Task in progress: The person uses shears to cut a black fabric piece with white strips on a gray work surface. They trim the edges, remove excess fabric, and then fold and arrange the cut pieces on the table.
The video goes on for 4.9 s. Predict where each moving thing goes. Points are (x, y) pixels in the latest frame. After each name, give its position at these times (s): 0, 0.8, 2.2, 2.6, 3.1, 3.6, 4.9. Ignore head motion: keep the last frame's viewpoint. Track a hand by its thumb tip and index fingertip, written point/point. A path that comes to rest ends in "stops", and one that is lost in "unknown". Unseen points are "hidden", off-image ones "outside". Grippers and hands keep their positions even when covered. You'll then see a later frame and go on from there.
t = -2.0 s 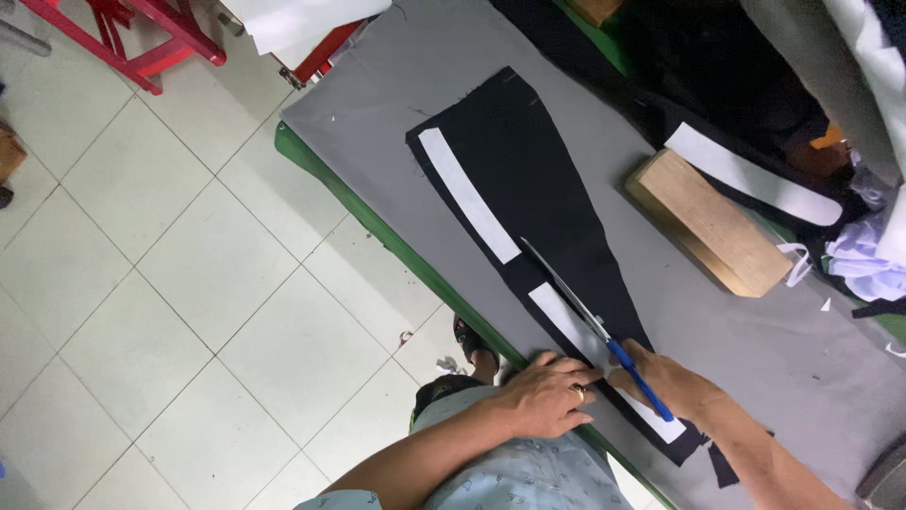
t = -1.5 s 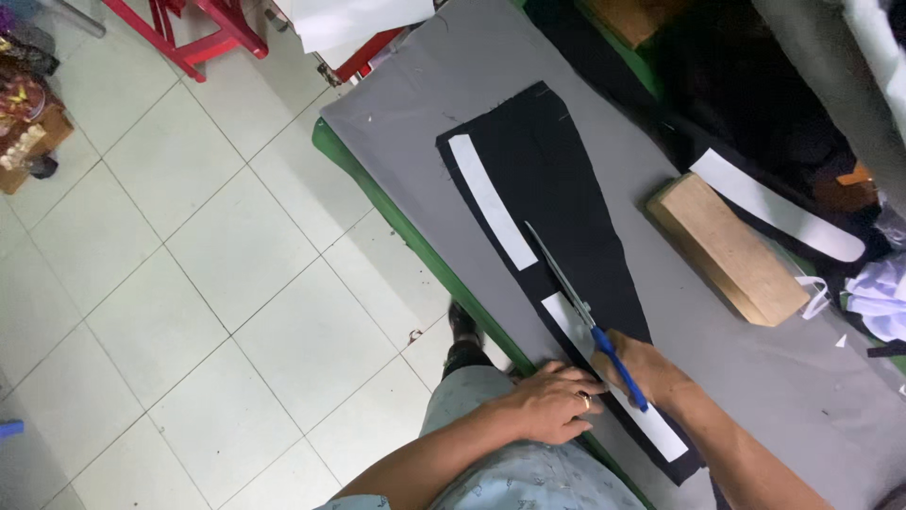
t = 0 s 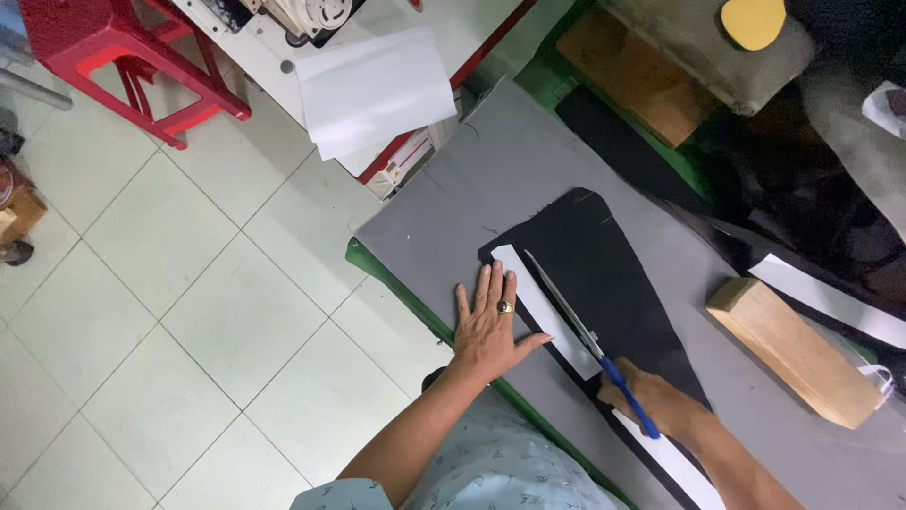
blue-handled shears: (595, 348) (620, 319) outside stops
black band with square-ended white strips: (596, 385) (616, 395) (640, 407) outside (701, 425) (723, 424) (723, 424)
tapered black fabric offcut: (616, 290) (617, 283) (667, 235) (667, 235) (667, 235) (676, 238) outside
left hand: (551, 335)/(509, 272) (545, 328)/(515, 276) (686, 471)/(688, 462) outside (536, 299)/(496, 290) (650, 278)/(650, 234) (709, 227)/(698, 227)
right hand: (601, 390)/(612, 394) (612, 370)/(633, 352) outside (698, 501)/(717, 464) outside (793, 417)/(810, 405) (780, 371)/(859, 337)

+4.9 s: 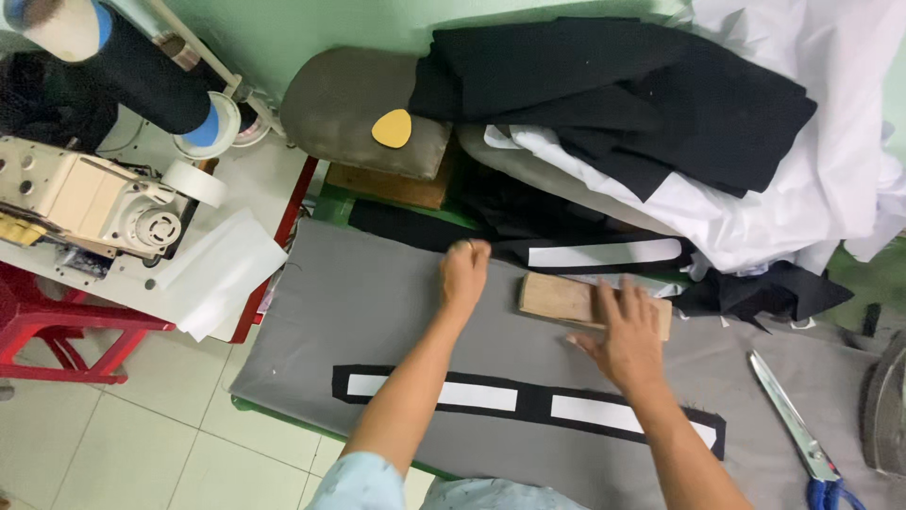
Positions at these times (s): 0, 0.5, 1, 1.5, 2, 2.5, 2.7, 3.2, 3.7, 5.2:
black band with square-ended white strips: (534, 402) (534, 402) (534, 402) (501, 352) (475, 312) (476, 298) hidden hidden hidden hidden
black band with round-ended white strip: (512, 254) (529, 267) (557, 409) (507, 407) (475, 309) (474, 295) stops
wooden block: (595, 306) (682, 322) stops
long black fabric piece: (531, 208) (531, 208) (531, 208) (531, 208) (531, 208) (518, 213) (529, 299) (526, 381) (623, 446) (637, 475)
left hand: (486, 252)/(483, 255) (510, 278)/(508, 273) (469, 441)/(475, 396) (418, 399)/(420, 367) (386, 288)/(389, 274) (489, 208)/(491, 198) (483, 348)/(493, 330) (449, 380)/(449, 379) (531, 368)/(523, 366) (429, 352)/(434, 350)
right hand: (586, 333)/(607, 281) (650, 341)/(683, 314) (681, 380)/(692, 388) (634, 423)/(657, 385) (588, 356)/(592, 337) (572, 412)/(579, 384) (618, 390)/(586, 385) (575, 413)/(574, 415) (703, 482)/(701, 464) (798, 346)/(791, 327)

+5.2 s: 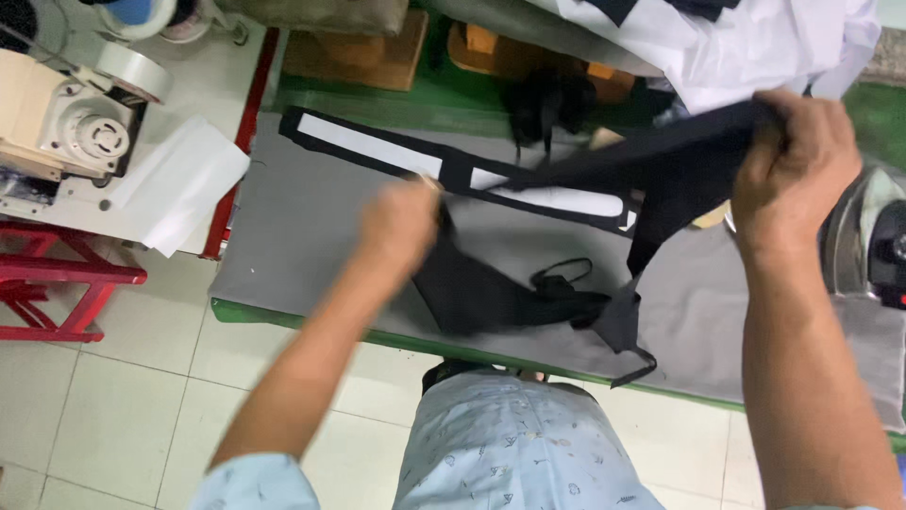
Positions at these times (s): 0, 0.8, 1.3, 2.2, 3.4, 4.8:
long black fabric piece: (623, 248) (462, 288) (495, 215) (470, 274) (456, 278) (460, 276)
left hand: (413, 208)/(418, 206) (246, 257)/(254, 260) (226, 216)/(230, 207) (303, 255)/(296, 273) (285, 259)/(269, 274) (619, 273)/(616, 274)
right hand: (772, 122)/(766, 100) (604, 311)/(597, 297) (738, 273)/(726, 277) (683, 298)/(684, 281) (632, 327)/(639, 340) (647, 313)/(665, 318)

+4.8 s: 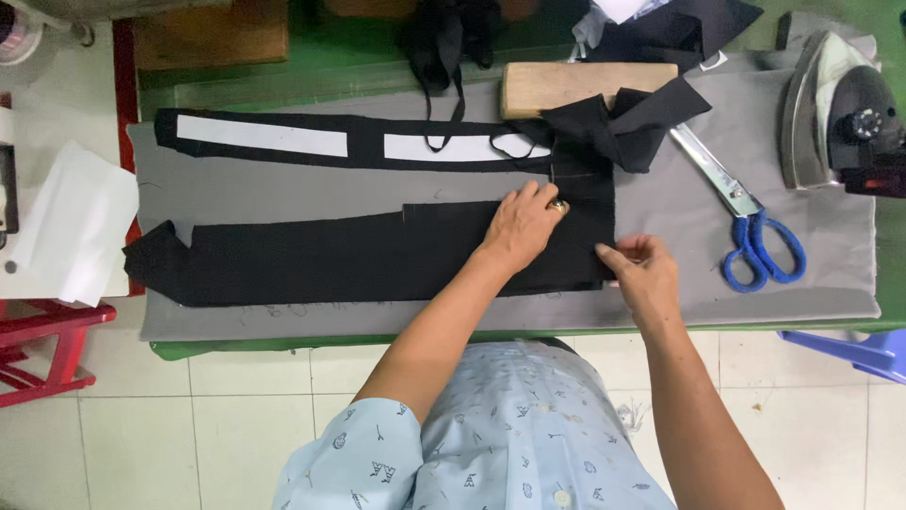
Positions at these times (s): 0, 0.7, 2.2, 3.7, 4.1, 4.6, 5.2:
black band with round-ended white strip: (365, 144) (365, 144) (365, 144) (365, 144) (377, 147) (297, 134) (435, 248)
long black fabric piece: (396, 255) (398, 257) (312, 267) (392, 250) stops
left hand: (559, 216)/(556, 217) (474, 273)/(467, 230) (107, 307)/(107, 309) (341, 210)/(341, 208) (386, 146)/(379, 114) (316, 113)/(310, 111) (388, 156)/(371, 169)
right hand: (597, 251)/(617, 250) (612, 266)/(624, 273) (241, 301)/(230, 259) (534, 256)/(575, 219) (531, 257)/(571, 220) (527, 256)/(568, 219) (409, 216)/(435, 210)

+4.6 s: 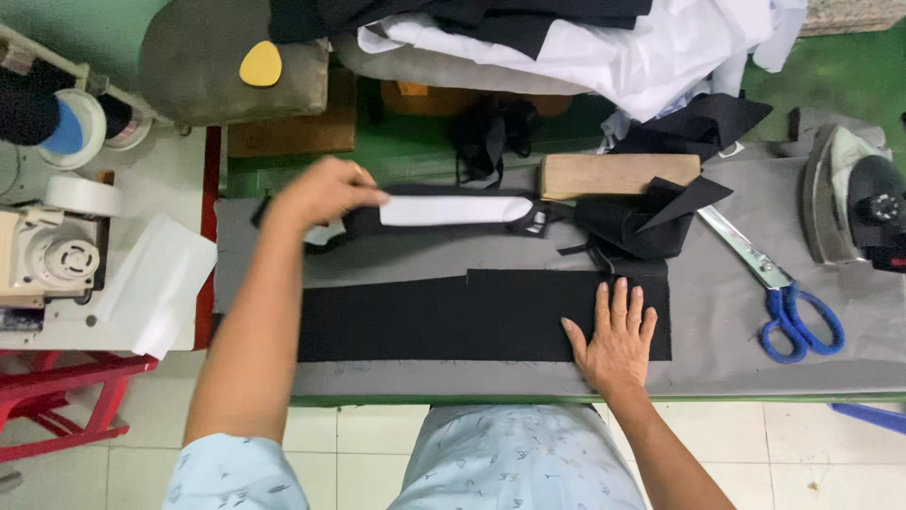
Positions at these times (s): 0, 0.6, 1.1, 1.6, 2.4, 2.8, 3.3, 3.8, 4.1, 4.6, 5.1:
black band with square-ended white strips: hidden (455, 241) (474, 253) (456, 159) stops
black band with round-ended white strip: (364, 215) (486, 318) (526, 292) (571, 344) (435, 329) (446, 324) (454, 325) (447, 328) stops
left hand: (382, 199)/(376, 196) (447, 238)/(432, 248) (419, 211)/(411, 224) (480, 293)/(521, 327) (284, 335)/(263, 348) (283, 329)/(279, 334) (297, 329)/(290, 329) (285, 335)/(278, 338) (287, 336)/(278, 339) (374, 334)/(352, 303) (305, 342)/(270, 320)
right hand: (565, 323)/(602, 288) (462, 289)/(484, 283) (560, 234)/(577, 263) (567, 318)/(561, 267) (590, 328)/(606, 326) (626, 326)/(647, 329) (644, 337)/(663, 349) (650, 337)/(669, 346) (652, 338)/(670, 345) (564, 330)/(583, 298) (632, 332)/(685, 309)

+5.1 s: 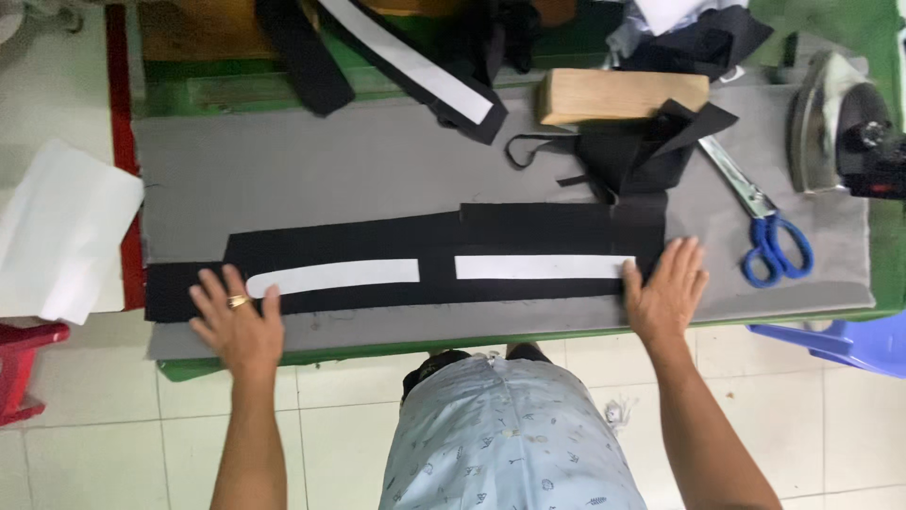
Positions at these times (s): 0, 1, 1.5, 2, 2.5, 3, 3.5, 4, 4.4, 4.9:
blue-handled shears: (757, 205) (830, 276) (794, 296) (747, 295) (738, 291) (714, 291) (689, 299) (662, 304) (659, 298) (640, 297)
left hand: (276, 290)/(229, 268) (640, 325)/(635, 321) (646, 305)/(644, 305) (648, 298)/(649, 299) (648, 297)/(648, 296) (651, 303)/(652, 304) (652, 317)/(657, 310) (652, 322)/(663, 324) (578, 315)/(576, 315) (536, 296)/(539, 299)
right hand: (629, 266)/(681, 241) (852, 312)/(818, 318) (836, 322)/(825, 322) (786, 316)/(784, 310) (775, 309)/(767, 308) (760, 311)/(740, 310) (729, 320)/(722, 316) (694, 326)/(692, 317) (698, 313)/(690, 310) (677, 318)/(675, 314)

